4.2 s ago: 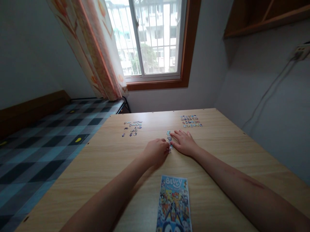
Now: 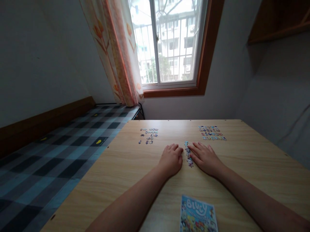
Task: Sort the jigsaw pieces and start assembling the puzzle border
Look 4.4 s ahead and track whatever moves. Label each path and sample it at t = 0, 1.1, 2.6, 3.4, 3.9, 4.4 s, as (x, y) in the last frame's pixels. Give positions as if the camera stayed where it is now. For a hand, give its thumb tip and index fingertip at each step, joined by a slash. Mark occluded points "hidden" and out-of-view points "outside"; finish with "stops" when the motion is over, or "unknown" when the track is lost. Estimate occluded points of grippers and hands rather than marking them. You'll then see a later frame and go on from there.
blue-purple corner jigsaw piece: (147, 142) (147, 142) (147, 142) (146, 142) (163, 152) (189, 168)
left hand: (181, 156)/(183, 153) (184, 160)/(185, 158) (184, 160)/(184, 158) (165, 149)/(159, 153) (172, 164)/(168, 165) (189, 169)/(181, 169)

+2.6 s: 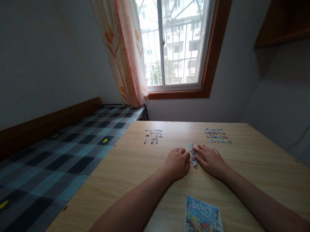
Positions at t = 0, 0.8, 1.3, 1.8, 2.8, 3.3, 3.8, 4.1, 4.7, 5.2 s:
blue-purple corner jigsaw piece: (152, 142) (152, 142) (169, 153) (195, 169) (195, 169) (197, 167) stops
left hand: (189, 161)/(189, 159) (170, 150)/(164, 153) (177, 164)/(172, 166) (194, 170)/(186, 170) (192, 168)/(192, 169) (194, 166)/(197, 167) (195, 167)/(197, 169) (196, 168)/(198, 169) (197, 167)/(197, 168) (193, 161)/(191, 150)
right hand: (196, 156)/(193, 150) (196, 156)/(192, 149) (196, 156)/(193, 149) (196, 155)/(193, 148) (193, 158)/(193, 147) (193, 158)/(193, 147) (193, 158)/(193, 147) (193, 158)/(193, 147) (194, 155)/(194, 143) (198, 151)/(195, 144)

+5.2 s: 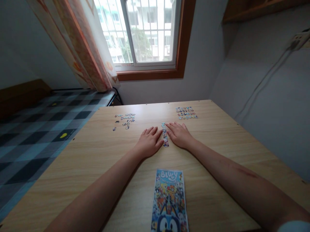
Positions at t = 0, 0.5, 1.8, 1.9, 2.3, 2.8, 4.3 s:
left hand: (163, 141)/(162, 131) (166, 141)/(163, 132) (162, 137)/(157, 128) (161, 137)/(157, 128) (161, 140)/(158, 130) (156, 140)/(155, 132) (144, 134)/(152, 132)

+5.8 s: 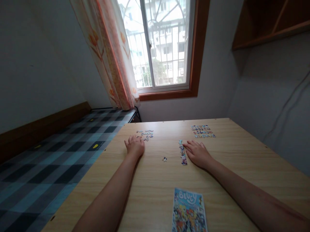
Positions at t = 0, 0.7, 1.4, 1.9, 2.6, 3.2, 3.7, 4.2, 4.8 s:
pale blue edge jigsaw piece: (148, 137) (148, 137) (148, 137) hidden hidden (174, 160) (174, 160) (174, 159) (176, 161)
left hand: (142, 140)/(141, 138) (146, 140)/(146, 138) (151, 145)/(147, 140) (153, 143)/(149, 137) (156, 145)/(157, 147) (170, 157)/(173, 160) (170, 159)/(175, 160) (171, 158)/(176, 158) (173, 162)/(177, 163)
right hand: (187, 151)/(183, 146) (187, 150)/(183, 146) (187, 150)/(183, 146) (187, 150)/(183, 146) (188, 151)/(183, 142) (188, 150)/(185, 138) (186, 156)/(180, 143) (185, 156)/(179, 144) (185, 159)/(179, 145)

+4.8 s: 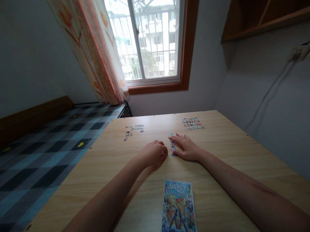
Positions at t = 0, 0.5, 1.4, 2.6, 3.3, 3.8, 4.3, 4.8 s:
dark navy jigsaw piece: (127, 133) (127, 133) (127, 133) (127, 133) (127, 133) (123, 137) (115, 146) (150, 167)
left hand: (164, 156)/(167, 157) (164, 160)/(166, 159) (170, 155)/(171, 155) (153, 153)/(157, 153) (120, 134)/(121, 132) (119, 135)/(121, 138) (119, 151)/(115, 146) (147, 166)/(152, 167)
right hand: (175, 152)/(169, 139) (175, 152)/(169, 139) (174, 153)/(168, 140) (176, 145)/(171, 140) (177, 143)/(172, 141) (177, 141)/(173, 140) stops

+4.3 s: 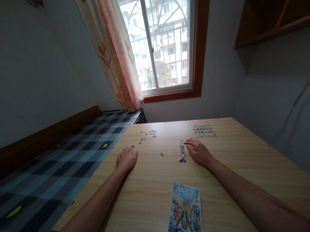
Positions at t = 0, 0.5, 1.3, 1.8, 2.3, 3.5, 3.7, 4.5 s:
dark navy jigsaw piece: (133, 147) (161, 167) (167, 166) (170, 164) (176, 160) stops
left hand: (135, 152)/(132, 147) (159, 167)/(163, 168) (162, 164)/(169, 168) (168, 165)/(170, 165) (173, 161)/(173, 162) (176, 159)/(177, 160) (174, 157)/(176, 157) (163, 155)/(165, 157)
right hand: (188, 146)/(183, 145) (189, 146)/(184, 145) (186, 150)/(182, 150) (185, 154)/(181, 151) (183, 157)/(181, 153) (182, 156)/(182, 154) (183, 155)/(182, 155) (182, 159)/(179, 160)

